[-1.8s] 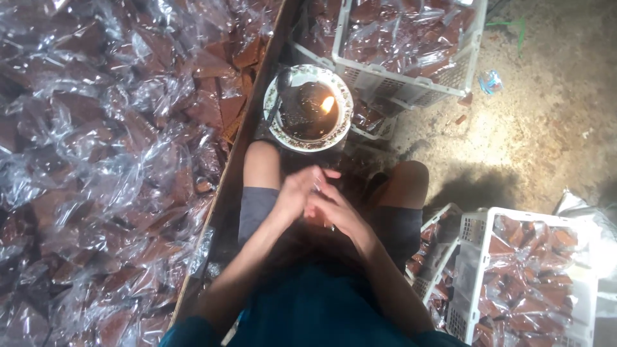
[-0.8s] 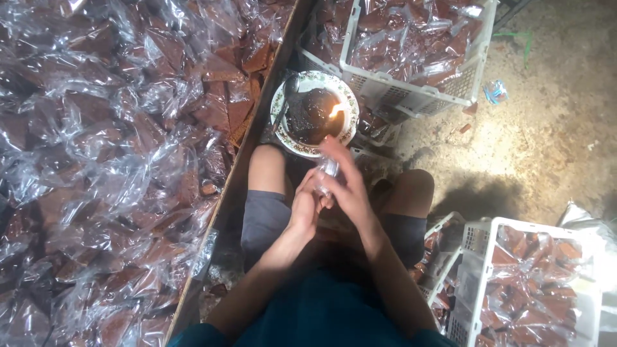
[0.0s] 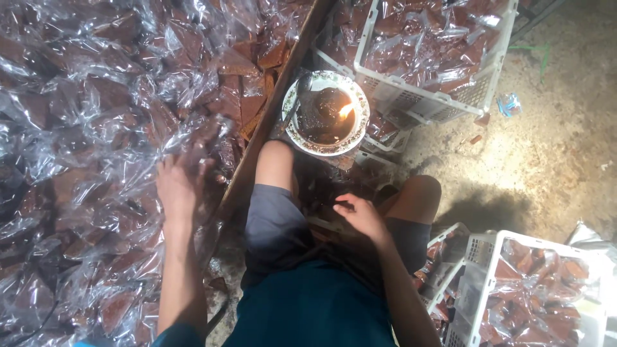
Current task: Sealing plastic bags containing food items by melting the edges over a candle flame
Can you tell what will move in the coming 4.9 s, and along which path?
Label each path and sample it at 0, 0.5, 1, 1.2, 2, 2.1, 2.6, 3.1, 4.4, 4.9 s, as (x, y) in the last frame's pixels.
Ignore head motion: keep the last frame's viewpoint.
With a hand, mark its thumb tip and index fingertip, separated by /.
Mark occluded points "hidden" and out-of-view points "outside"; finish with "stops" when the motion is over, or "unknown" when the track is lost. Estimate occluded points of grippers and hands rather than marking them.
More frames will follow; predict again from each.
brown cake wedge in clear plastic bag: (196, 154) (301, 205) (321, 208) (324, 213) (319, 200) (322, 191) (332, 173) (324, 167) hidden hidden
brown cake wedge in clear plastic bag: hidden hidden hidden hidden hidden hidden hidden hidden (320, 191) (329, 201)
left hand: (206, 167)/(191, 163) (282, 170)/(296, 163) (322, 204)/(323, 207) (321, 199)/(320, 206) (323, 205)/(322, 198) (322, 198)/(321, 186) (320, 178)/(328, 186) (312, 173)/(321, 171) (326, 200)/(309, 169) (317, 193)/(325, 200)
right hand: (336, 209)/(337, 200) (299, 198)/(302, 182) (331, 203)/(337, 179) (333, 202)/(339, 184) (350, 196)/(343, 187) (351, 187)/(352, 189) (336, 151)/(329, 153) (328, 167)/(330, 154) (334, 176)/(332, 182) (351, 188)/(354, 175)

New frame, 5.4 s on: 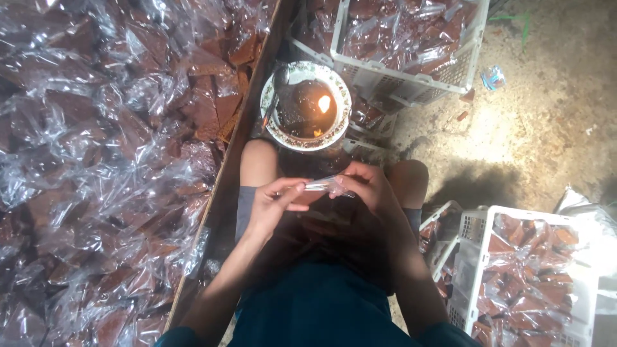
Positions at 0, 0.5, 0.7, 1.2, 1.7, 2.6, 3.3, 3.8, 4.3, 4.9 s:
brown cake wedge in clear plastic bag: (316, 190) (323, 182) (310, 177) (326, 153) (321, 177) hidden hidden hidden hidden hidden
brown cake wedge in clear plastic bag: hidden hidden hidden hidden hidden (266, 177) (325, 228) (326, 200) (316, 189) (326, 149)
left hand: (304, 185)/(305, 178) (307, 170)/(318, 171) (302, 141)/(319, 150) (312, 171)/(331, 182) (311, 180)/(311, 167) (263, 166)/(251, 165) (316, 228)/(321, 222) (330, 206)/(329, 202) (316, 184)/(316, 171) (311, 161)/(331, 172)
right hand: (339, 182)/(343, 181) (317, 159)/(310, 168) (303, 171)/(298, 172) (324, 132)/(316, 144) (319, 171)/(324, 161) (303, 202)/(299, 173) (326, 193)/(321, 191) (345, 175)/(342, 173) (344, 169)/(345, 169) (330, 123)/(323, 131)

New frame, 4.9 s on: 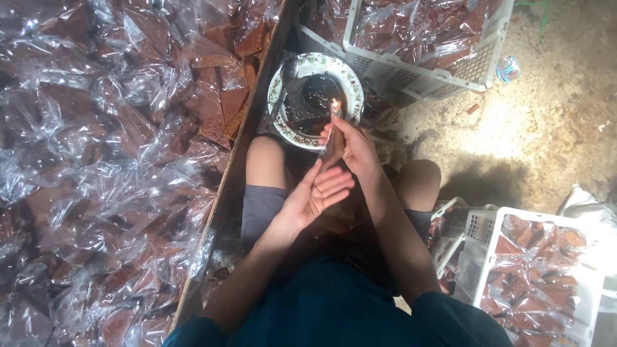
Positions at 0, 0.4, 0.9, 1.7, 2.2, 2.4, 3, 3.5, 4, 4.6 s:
brown cake wedge in clear plastic bag: (333, 147) (337, 181) hidden hidden hidden hidden hidden hidden hidden hidden
brown cake wedge in clear plastic bag: hidden hidden hidden (321, 185) (332, 191) (336, 195) (331, 196) (337, 207) (327, 206) (316, 179)
left hand: (317, 159)/(337, 171) (322, 180)/(320, 168) (171, 74)/(166, 78) (327, 180)/(322, 177) (328, 198)/(313, 174) (342, 211)/(334, 180) (333, 205)/(331, 195) (332, 219)/(331, 207) (317, 212)/(318, 204) (306, 173)/(308, 168)
right hand: (338, 119)/(329, 127) (328, 171)/(332, 150) (344, 199)/(345, 194) (329, 184)/(334, 179) (337, 175)/(348, 176) (336, 179)/(351, 178) (360, 171)/(353, 168) (338, 215)/(339, 201) (362, 225)/(349, 211) (348, 175)/(350, 164)

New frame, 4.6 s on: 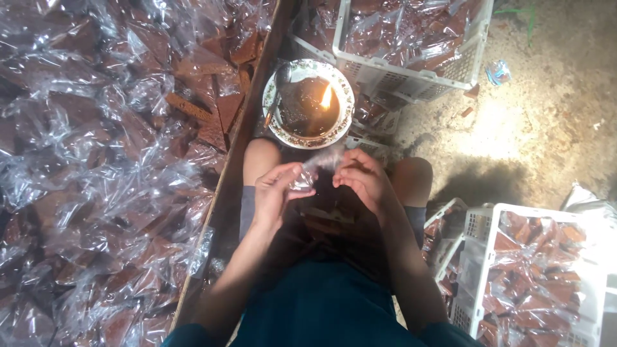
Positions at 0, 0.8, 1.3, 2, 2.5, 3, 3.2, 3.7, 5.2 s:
brown cake wedge in clear plastic bag: (308, 175) (320, 168) hidden hidden hidden hidden hidden hidden hidden
brown cake wedge in clear plastic bag: hidden hidden hidden (180, 152) (308, 217) (312, 207) (319, 206) (318, 210) (325, 179)
left hand: (299, 170)/(301, 165) (305, 161)/(314, 156) (171, 113)/(133, 95) (179, 135)/(158, 140) (305, 218)/(312, 195) (292, 190)/(304, 173) (305, 196)/(309, 174) (325, 220)/(325, 215) (313, 176)/(308, 165)
right hand: (339, 170)/(341, 160) (322, 157)/(328, 137) (345, 187)/(346, 178) (305, 210)/(301, 197) (319, 179)/(320, 169) (339, 176)/(342, 165) (325, 194)/(327, 187) (337, 191)/(335, 182) (324, 166)/(322, 156)

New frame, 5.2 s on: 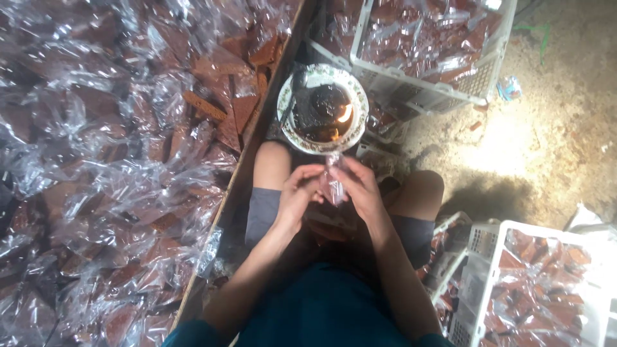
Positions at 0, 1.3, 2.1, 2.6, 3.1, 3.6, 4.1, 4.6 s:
brown cake wedge in clear plastic bag: hidden (322, 191) (327, 212) (319, 224) (317, 213) (319, 188) (332, 160) (342, 194)
left hand: (321, 179)/(317, 167) (321, 195)/(316, 182) (331, 219)/(331, 213) (320, 218)/(318, 220) (313, 219)/(314, 212) (310, 177)/(312, 175) (313, 174)/(324, 180) (304, 177)/(302, 163)
right hand: (333, 170)/(332, 160) (342, 178)/(331, 192) (348, 198)/(349, 171) (343, 212)/(335, 203) (337, 214)/(324, 204) (341, 179)/(338, 162) (332, 141)/(335, 143) (330, 194)/(333, 192)

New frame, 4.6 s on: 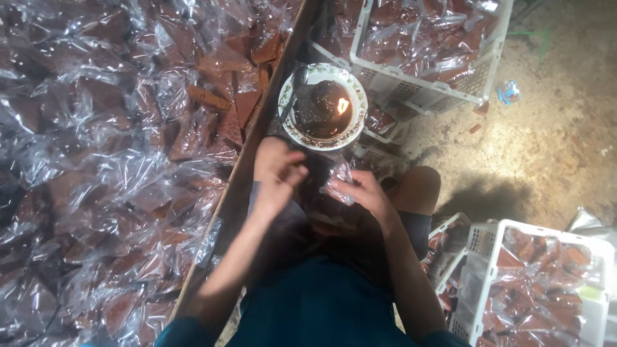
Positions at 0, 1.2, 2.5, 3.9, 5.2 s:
brown cake wedge in clear plastic bag: (194, 136) (324, 177) (332, 230) (340, 147) hidden
left hand: (302, 167)/(301, 154) (318, 171)/(307, 159) (328, 227)/(323, 228) (322, 161)/(342, 173) (278, 148)/(258, 142)
right hand: (327, 185)/(330, 184) (348, 167)/(361, 153) (340, 208)/(327, 204) (340, 126)/(333, 132) (323, 189)/(320, 166)

